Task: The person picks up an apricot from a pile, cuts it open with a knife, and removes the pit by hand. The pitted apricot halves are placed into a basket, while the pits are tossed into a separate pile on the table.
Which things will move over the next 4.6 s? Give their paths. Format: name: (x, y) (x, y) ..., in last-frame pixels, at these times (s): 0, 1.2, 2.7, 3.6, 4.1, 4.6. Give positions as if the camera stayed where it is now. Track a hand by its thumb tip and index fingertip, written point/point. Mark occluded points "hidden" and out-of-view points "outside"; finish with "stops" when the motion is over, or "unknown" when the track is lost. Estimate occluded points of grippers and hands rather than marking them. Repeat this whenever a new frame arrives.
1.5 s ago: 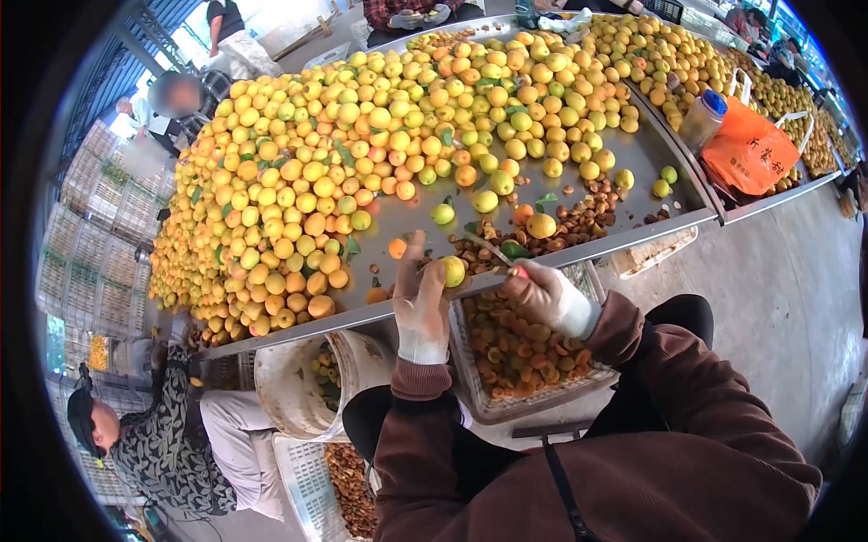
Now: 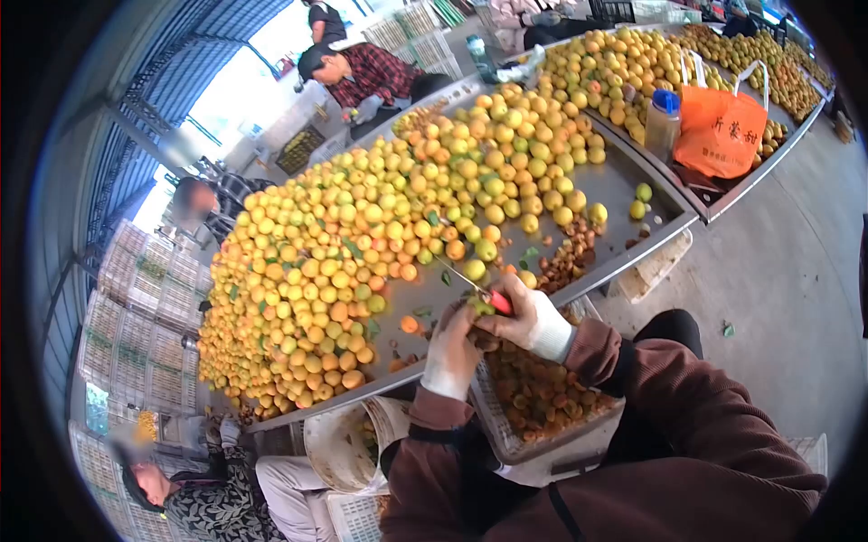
yellow-green apricot: (479, 306) (449, 305) (465, 311) (461, 298) (460, 303) (466, 307)
small red-handled knife: (486, 294) (466, 310) (483, 303) (482, 311) (475, 315) (486, 316)
left hand: (469, 308)/(482, 301) (422, 312)/(452, 296) (471, 315)/(468, 303) (461, 302)/(457, 286) (450, 305)/(464, 297) (447, 304)/(474, 298)
right hand: (481, 323)/(493, 292) (470, 326)/(475, 325) (489, 314)/(495, 309) (481, 323)/(486, 319) (481, 329)/(479, 321) (484, 326)/(485, 315)

